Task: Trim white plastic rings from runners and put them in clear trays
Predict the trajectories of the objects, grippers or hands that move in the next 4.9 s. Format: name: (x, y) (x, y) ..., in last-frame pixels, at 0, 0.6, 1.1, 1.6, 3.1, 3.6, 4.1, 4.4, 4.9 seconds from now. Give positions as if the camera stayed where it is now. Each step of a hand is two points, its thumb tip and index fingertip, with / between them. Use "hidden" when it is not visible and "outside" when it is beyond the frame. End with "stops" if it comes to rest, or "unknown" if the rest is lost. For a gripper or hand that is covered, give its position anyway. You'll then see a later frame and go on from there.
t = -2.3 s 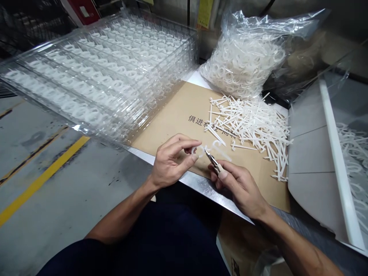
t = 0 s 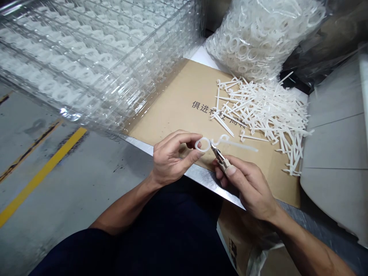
cutting pliers with cream handles: (222, 160) (223, 151) (221, 152) (221, 152) (243, 153) (243, 157) (243, 161) (248, 162) (251, 148)
white plastic ring: (202, 144) (202, 144) (201, 144) (202, 145) (222, 166) (225, 166) (225, 170) (226, 169) (211, 138)
white plastic runner: (235, 143) (244, 140) (244, 140) (244, 140) hidden hidden hidden hidden hidden
left hand: (204, 152)/(202, 137) (203, 152)/(201, 137) (202, 152)/(199, 138) (203, 153)/(200, 138) (225, 174)/(226, 162) (224, 171)/(230, 153) (234, 177)/(227, 154) (231, 171)/(227, 151) (218, 144)/(211, 130)
right hand: (224, 164)/(217, 174) (226, 155)/(219, 171) (227, 157)/(226, 176) (227, 158)/(226, 177) (226, 165)/(227, 156) unknown

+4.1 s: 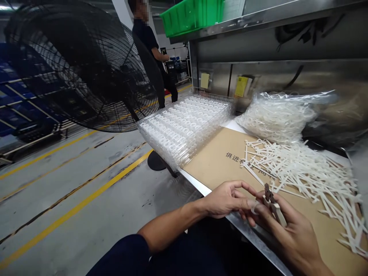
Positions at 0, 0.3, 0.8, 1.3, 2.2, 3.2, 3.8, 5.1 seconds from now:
cutting pliers with cream handles: (271, 204) (274, 203) (277, 193) (274, 189) (278, 196) (289, 203) (286, 188) hidden
white plastic ring: (255, 207) (256, 206) (242, 179) (240, 181) (243, 181) (242, 184) (241, 181) hidden
left hand: (260, 207)/(258, 197) (258, 202)/(257, 195) (247, 183)/(242, 174) (242, 182)/(241, 175) (242, 180)/(243, 177) (242, 183)/(246, 180) (242, 178)/(243, 179) unknown
right hand: (258, 204)/(257, 198) (257, 200)/(257, 196) (267, 194)/(263, 186) (264, 193)/(260, 186) (263, 201)/(262, 187) (267, 211)/(263, 196) (272, 201)/(265, 188) unknown

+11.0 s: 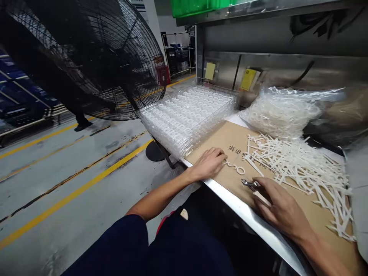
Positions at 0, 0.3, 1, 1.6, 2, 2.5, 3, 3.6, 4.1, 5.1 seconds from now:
white plastic ring: (225, 159) (228, 159) (241, 165) (239, 165) (239, 165) (239, 166) (241, 168) (242, 168) (243, 169) (248, 151)
white plastic runner: (233, 166) (239, 159) (254, 163) (259, 169) (257, 168) (259, 168) (261, 171) (262, 171) (263, 173) (282, 185)
white plastic ring: (241, 171) (248, 159) (264, 162) (263, 166) (265, 168) (265, 168) (266, 169) (267, 169) (268, 169) (284, 175)
left hand: (226, 164)/(229, 160) (231, 164)/(230, 159) (244, 172)/(242, 161) (240, 170)/(241, 161) (241, 170)/(240, 162) (241, 172)/(241, 162) (242, 173)/(243, 164) (244, 175)/(244, 165) (244, 175)/(246, 166) (248, 155)/(248, 148)
right hand: (258, 197)/(254, 182) (256, 196)/(254, 182) (260, 193)/(250, 190) (262, 189)/(254, 204) (259, 189)/(253, 203) (259, 191)/(252, 203) (259, 188)/(253, 207) (260, 188)/(255, 208) (260, 188)/(255, 207) (256, 188)/(259, 208)

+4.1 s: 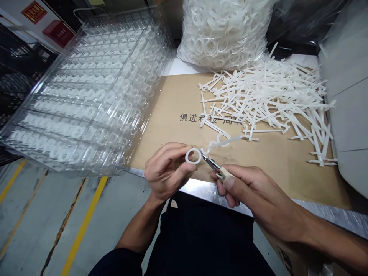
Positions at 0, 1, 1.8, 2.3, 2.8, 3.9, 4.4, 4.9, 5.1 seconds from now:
cutting pliers with cream handles: (217, 168) (215, 169) (206, 185) (208, 192) (207, 202) (221, 167) stops
white plastic ring: (193, 156) (189, 122) hidden hidden hidden hidden hidden hidden hidden
white plastic runner: (223, 142) (250, 148) (250, 148) (246, 160) (209, 152) (202, 144) (212, 141) (213, 139) (215, 139)
white plastic ring: (224, 140) (249, 141) (249, 141) (247, 148) (198, 153) (184, 157) stops
left hand: (198, 163)/(194, 150) (191, 129)/(188, 117) (239, 63)/(243, 51) (236, 138)/(238, 139) (193, 145)/(193, 145) (202, 158)/(195, 144) stops
right hand: (221, 175)/(225, 197) (218, 173)/(230, 195) (210, 194)/(226, 208) (214, 203)/(223, 210) (214, 224)/(211, 213) (222, 175)/(228, 190) (223, 174)/(221, 181) (223, 174)/(222, 182) (223, 174)/(224, 184)

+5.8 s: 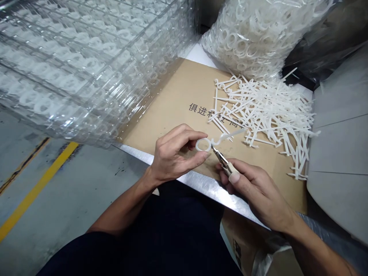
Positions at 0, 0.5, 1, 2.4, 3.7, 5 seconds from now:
cutting pliers with cream handles: (225, 163) (225, 163) (225, 163) (228, 154) (267, 154) (252, 150)
white plastic runner: (229, 135) (235, 142) (239, 141) (244, 147) hidden hidden
white plastic ring: (203, 145) (204, 145) (206, 144) (190, 137) (231, 161) (215, 148)
left hand: (209, 152)/(209, 138) (209, 153)/(211, 138) (210, 152)/(209, 140) (200, 150)/(187, 140) (219, 154)/(224, 142) (209, 148)/(219, 141)
right hand: (226, 170)/(219, 178) (227, 169)/(217, 176) (227, 170)/(217, 175) (230, 161)/(222, 174) (248, 165)/(243, 155) (235, 162)/(230, 155)

